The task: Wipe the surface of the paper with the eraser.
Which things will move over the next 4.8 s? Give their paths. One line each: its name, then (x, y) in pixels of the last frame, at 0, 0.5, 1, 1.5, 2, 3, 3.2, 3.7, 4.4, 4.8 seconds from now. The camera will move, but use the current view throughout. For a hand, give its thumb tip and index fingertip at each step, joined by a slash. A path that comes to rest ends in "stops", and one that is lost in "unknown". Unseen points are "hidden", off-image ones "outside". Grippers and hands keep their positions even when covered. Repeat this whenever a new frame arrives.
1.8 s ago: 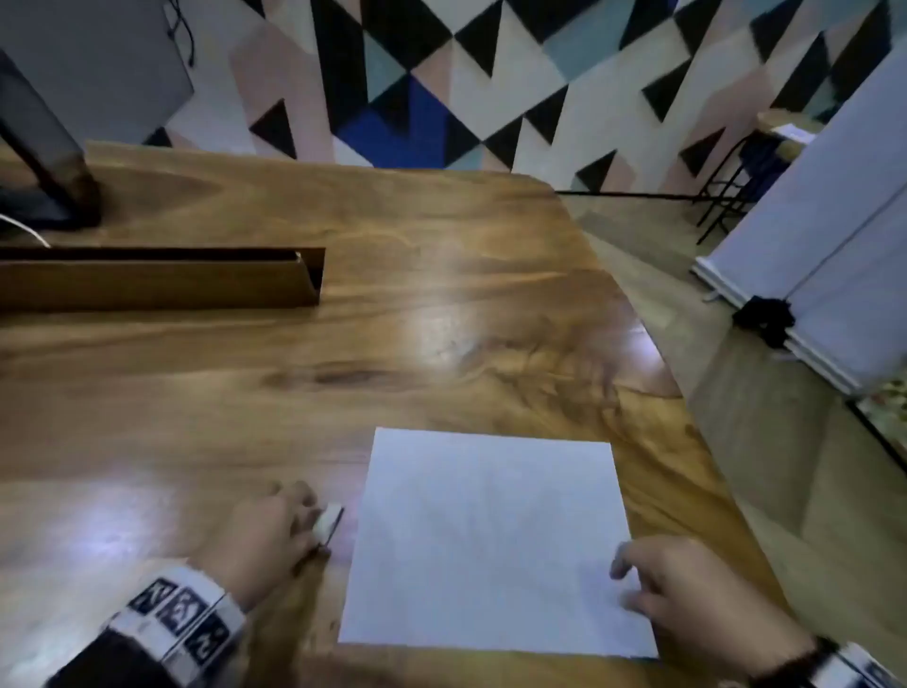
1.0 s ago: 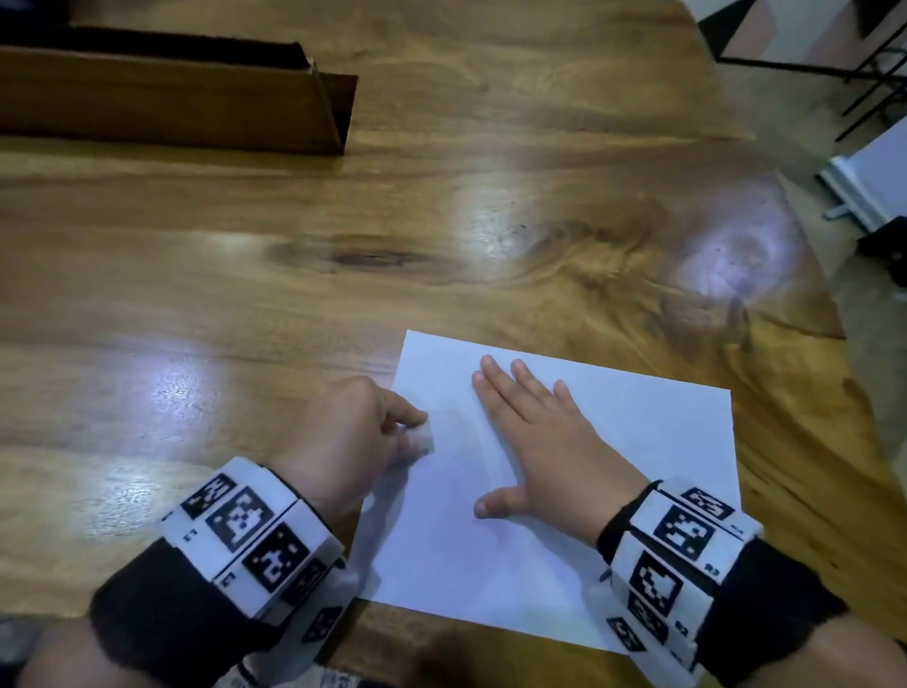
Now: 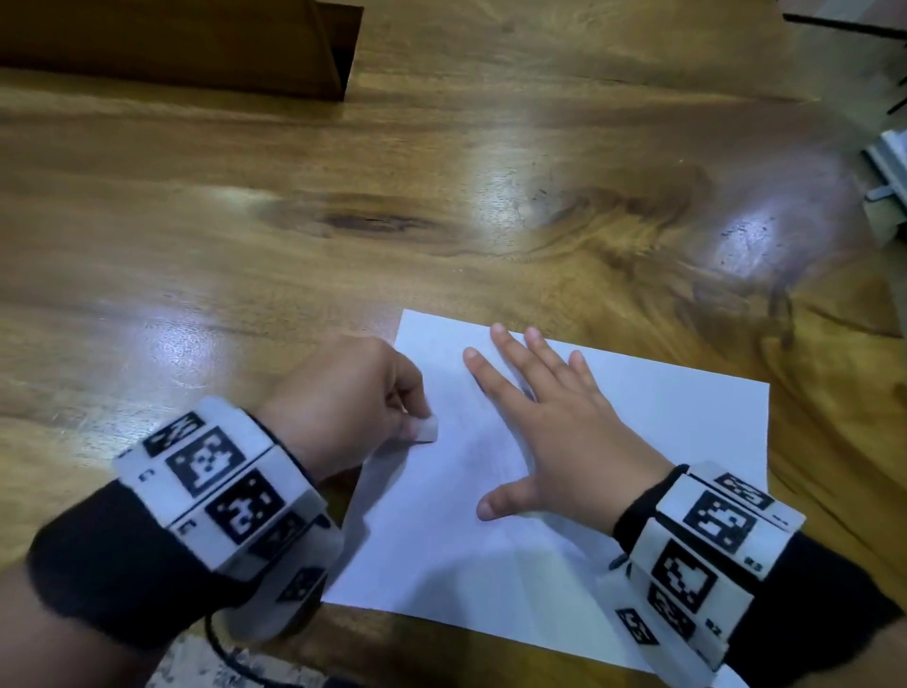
small white eraser: (422, 428) (410, 406) (422, 363) (416, 356) (424, 401) (417, 404) (412, 456) (440, 375) (431, 420) (426, 388)
left hand: (444, 426)/(433, 418) (431, 410)/(412, 400) (435, 368)/(427, 360) (432, 362)/(422, 354) (436, 399)/(428, 394) (429, 407)/(418, 398) (423, 454)/(416, 439) (451, 362)/(446, 362) (446, 425)/(434, 423) (437, 387)/(427, 374)
right hand: (468, 511)/(466, 338) (456, 508)/(457, 336) (452, 486)/(450, 322) (450, 489)/(446, 324) (452, 488)/(442, 326) (453, 513)/(449, 332) stops

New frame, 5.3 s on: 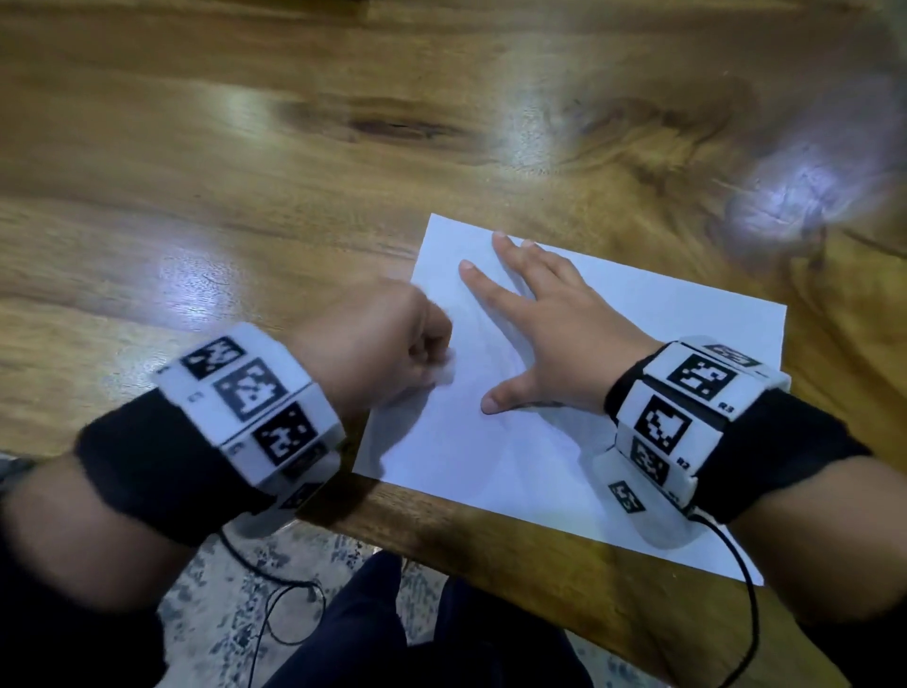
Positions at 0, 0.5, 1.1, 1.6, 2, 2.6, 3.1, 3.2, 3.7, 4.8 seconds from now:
small white eraser: (439, 373) (432, 330) (421, 405) (455, 346) (461, 356) (442, 426) (468, 368) (455, 435) (423, 438) (462, 462)
left hand: (452, 371)/(438, 369) (441, 330)/(436, 324) (432, 402)/(430, 391) (471, 341)/(463, 334) (480, 353)/(471, 351) (457, 423)/(448, 420) (478, 369)/(470, 358) (463, 439)/(455, 433) (430, 434)/(428, 425) (480, 459)/(476, 455)
right hand: (474, 412)/(458, 256) (477, 434)/(460, 256) (475, 433)/(461, 256) (474, 434)/(460, 258) (471, 432)/(460, 257) (473, 432)/(463, 260) (508, 467)/(472, 276) stops

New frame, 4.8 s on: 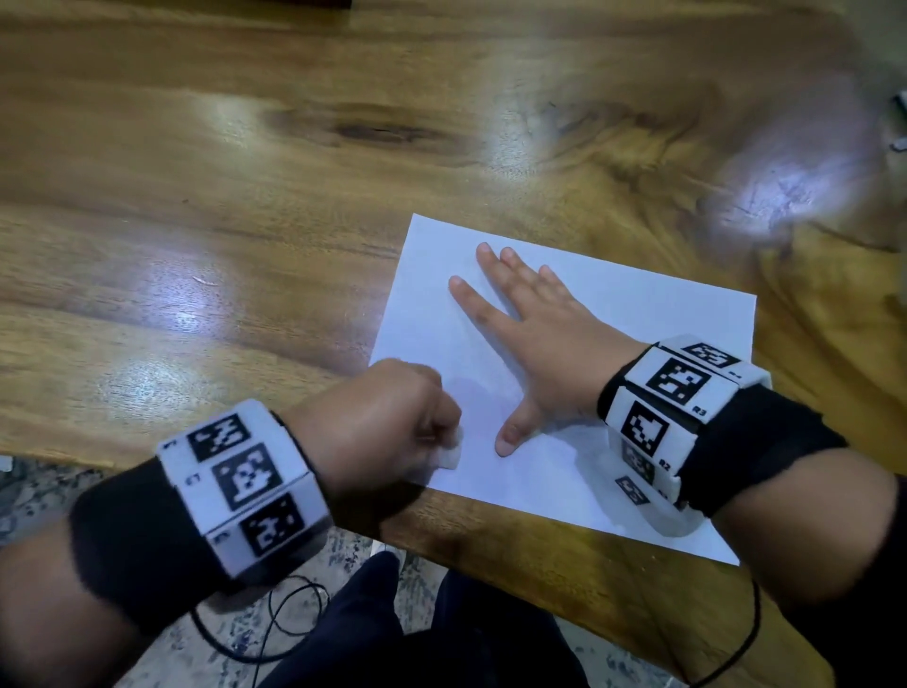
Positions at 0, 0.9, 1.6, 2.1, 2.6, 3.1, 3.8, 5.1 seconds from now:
small white eraser: (445, 452) (468, 364) (464, 434) (481, 390) (475, 356) (451, 431) (466, 254) (479, 249)
left hand: (462, 448)/(459, 445) (480, 359)/(476, 356) (479, 423)/(473, 414) (494, 382)/(492, 374) (484, 348)/(484, 352) (467, 429)/(450, 428) (470, 254)/(473, 247) (482, 247)/(482, 245)
right hand: (489, 457)/(451, 273) (491, 455)/(452, 272) (518, 466)/(509, 277) (515, 463)/(499, 280) (516, 461)/(498, 278) (515, 457)/(500, 274) (505, 410)/(495, 243) (503, 410)/(498, 241)

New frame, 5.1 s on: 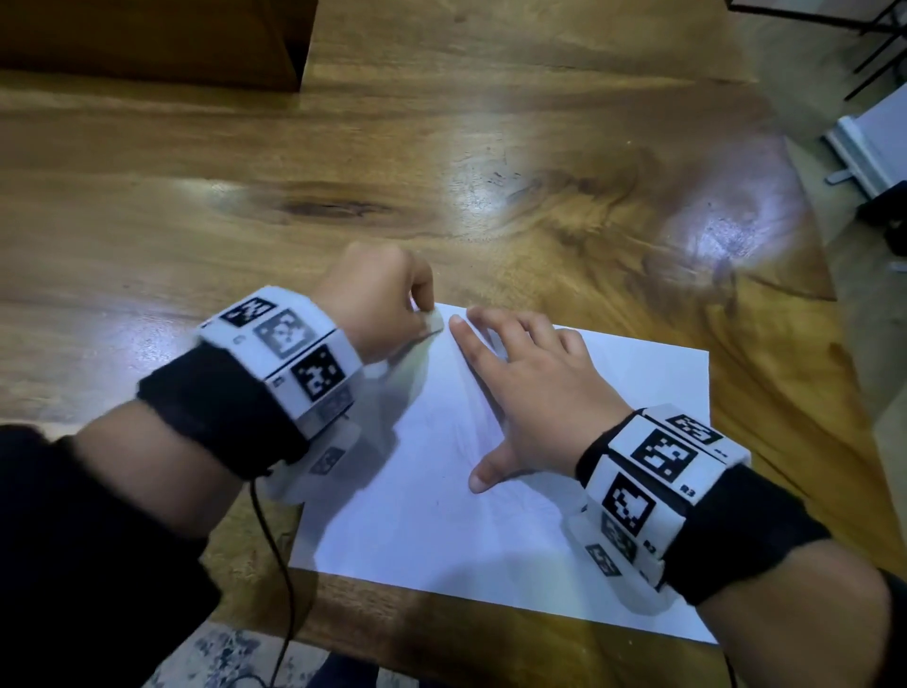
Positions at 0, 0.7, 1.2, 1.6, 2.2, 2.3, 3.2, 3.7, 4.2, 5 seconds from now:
small white eraser: (431, 322) (429, 365) (409, 379) (421, 399) (425, 392) (426, 371) (428, 381) (450, 393) (439, 364) (442, 321)
left hand: (433, 320)/(433, 318) (427, 363)/(432, 358) (421, 368)/(411, 366) (423, 393)/(417, 393) (435, 389)/(432, 382) (436, 360)/(428, 356) (434, 383)/(426, 384) (447, 382)/(441, 389) (453, 360)/(444, 354) (440, 313)/(442, 308)
right hand: (465, 487)/(450, 311) (464, 487)/(449, 311) (463, 486)/(450, 310) (463, 486)/(451, 309) (464, 487)/(452, 312) (464, 488)/(452, 312) (464, 487)/(452, 311) (463, 488)/(450, 311) (482, 483)/(472, 319) (482, 481)/(473, 319)

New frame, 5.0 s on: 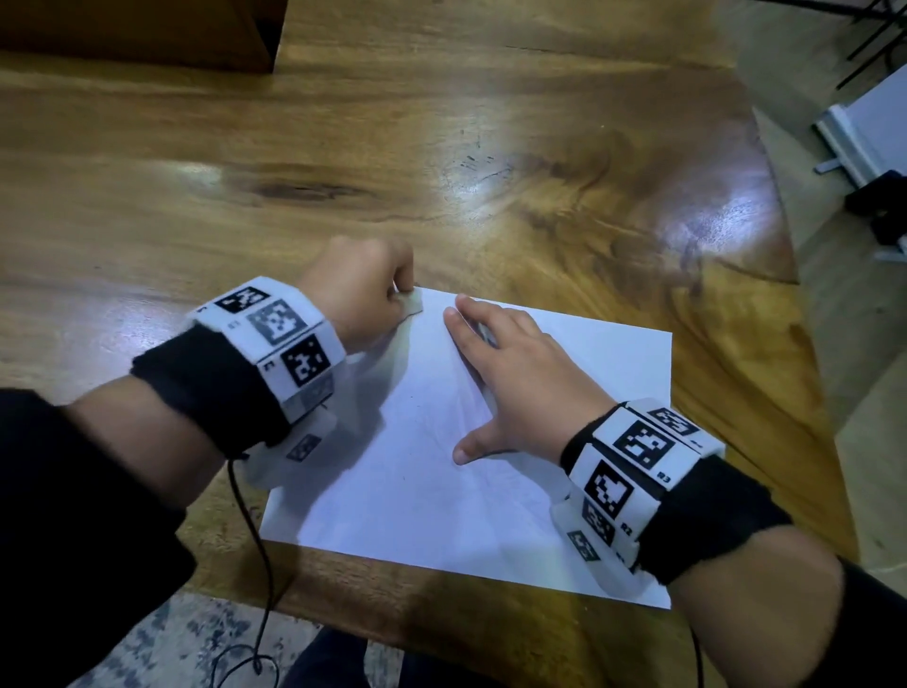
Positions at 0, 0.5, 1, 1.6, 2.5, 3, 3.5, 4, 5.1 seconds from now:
small white eraser: (410, 302) (428, 360) (430, 324) (417, 445) (409, 454) (425, 371) (440, 424) (427, 446) (446, 396)
left hand: (407, 295)/(410, 290) (432, 350)/(429, 349) (423, 313)/(430, 314) (431, 449)/(409, 446) (419, 445)/(410, 448) (428, 368)/(433, 361) (446, 419)/(433, 422) (426, 432)/(436, 428) (454, 382)/(456, 371)
right hand: (448, 457)/(441, 302) (448, 459)/(441, 303) (447, 457)/(440, 301) (448, 460)/(441, 303) (445, 459)/(446, 302) (446, 460)/(446, 302) (445, 459)/(446, 302) (444, 460)/(447, 303) (464, 503)/(456, 324)

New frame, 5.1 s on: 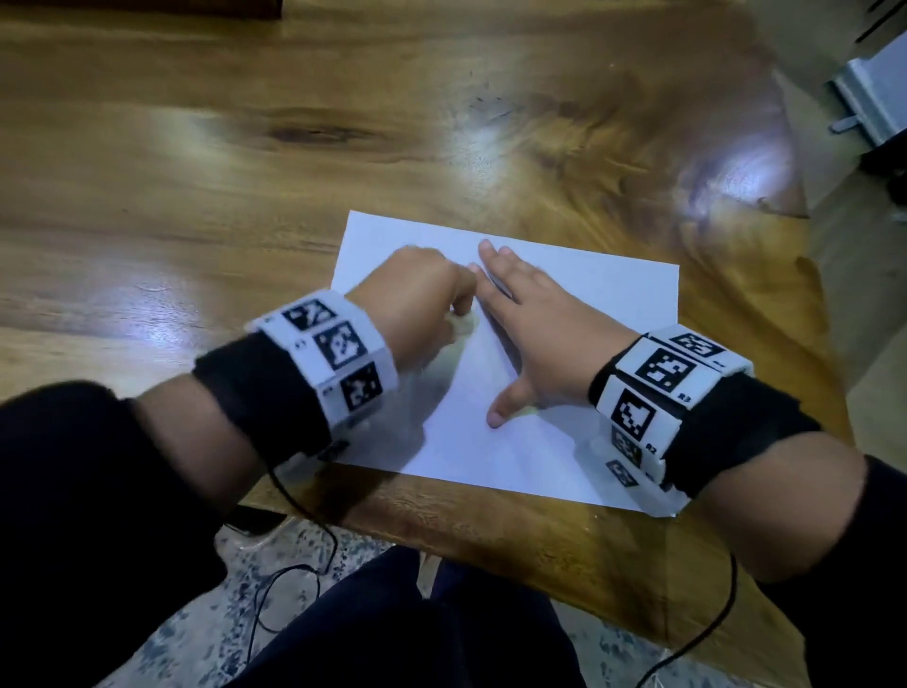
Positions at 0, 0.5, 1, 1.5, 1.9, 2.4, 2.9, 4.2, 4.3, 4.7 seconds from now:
small white eraser: (461, 325) (458, 417) (466, 367) (443, 348) (437, 381) (453, 419) (473, 350) (464, 263) (465, 270) (472, 307)
left hand: (468, 310)/(469, 302) (472, 415)/(444, 419) (465, 361)/(462, 367) (448, 340)/(438, 340) (447, 381)/(423, 389) (464, 408)/(453, 411) (464, 338)/(465, 340) (468, 254)/(469, 237) (463, 264)/(467, 257) (466, 302)/(470, 298)
right hand: (479, 425)/(469, 258) (480, 423)/(470, 258) (479, 422)/(469, 259) (478, 426)/(467, 260) (479, 425)/(469, 258) (478, 423)/(467, 257) (478, 422)/(468, 256) (486, 413)/(485, 250) stops

